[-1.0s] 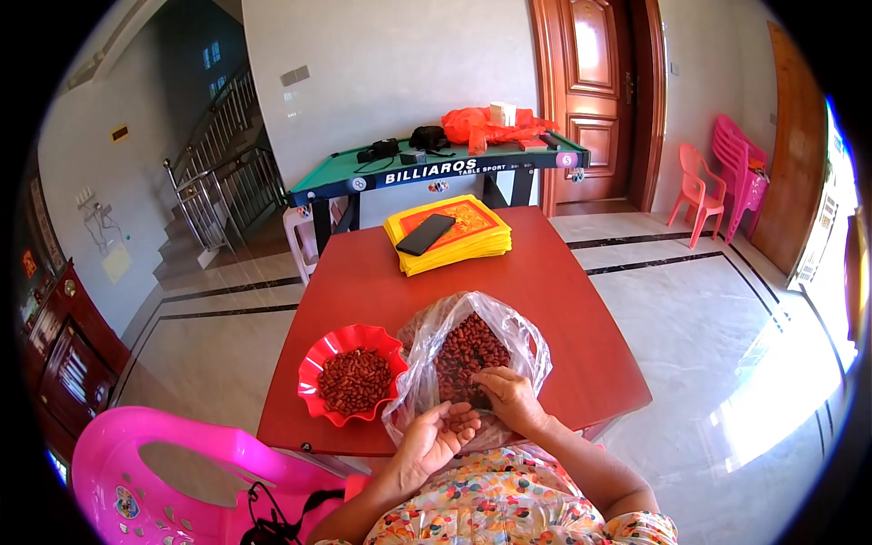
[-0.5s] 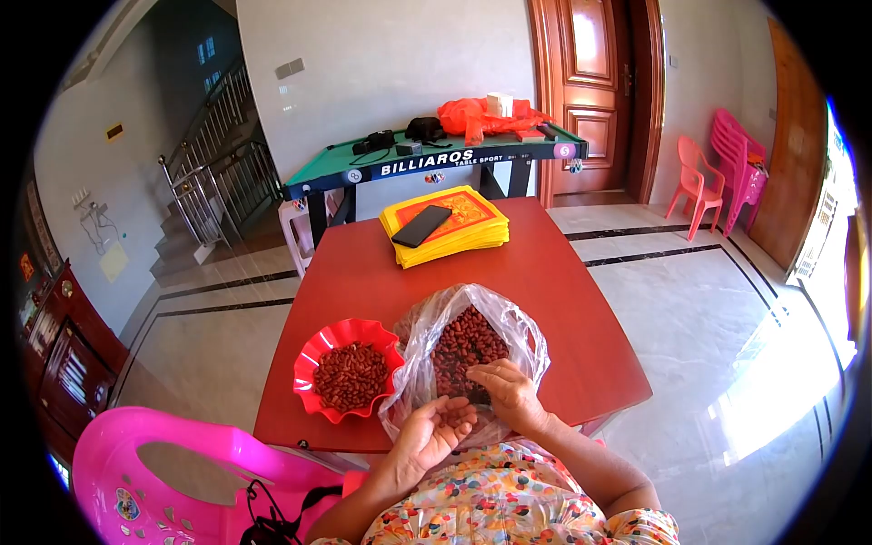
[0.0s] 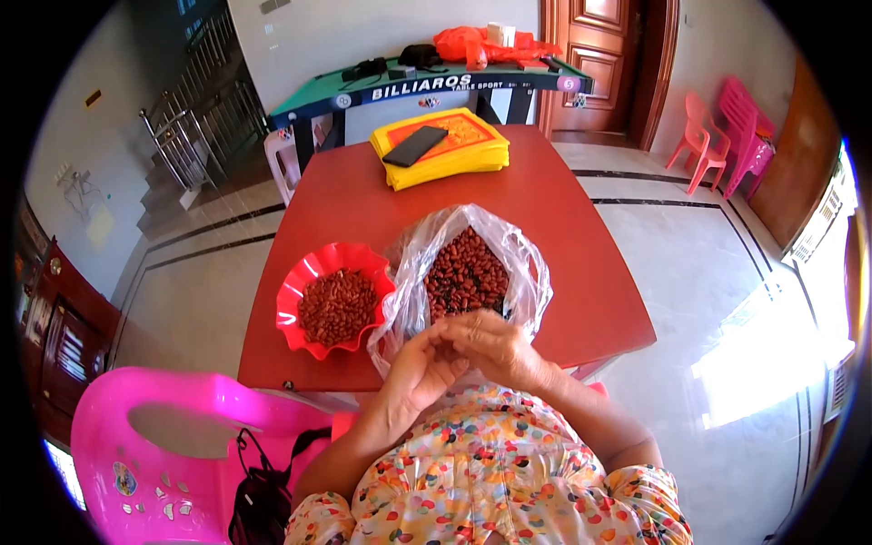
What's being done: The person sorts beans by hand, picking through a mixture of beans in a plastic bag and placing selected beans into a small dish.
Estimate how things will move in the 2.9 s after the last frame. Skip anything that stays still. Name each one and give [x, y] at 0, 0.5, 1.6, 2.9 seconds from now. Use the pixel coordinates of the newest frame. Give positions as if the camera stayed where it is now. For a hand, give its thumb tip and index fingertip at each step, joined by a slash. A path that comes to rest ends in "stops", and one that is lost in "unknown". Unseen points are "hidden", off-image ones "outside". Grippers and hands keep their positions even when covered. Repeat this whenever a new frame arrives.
left hand: [436, 325]/[454, 328] [435, 326]/[461, 333] [437, 327]/[462, 334] [309, 283]/[313, 270]
right hand: [467, 348]/[447, 326] [489, 312]/[486, 290] [483, 311]/[478, 299] [501, 298]/[494, 291]

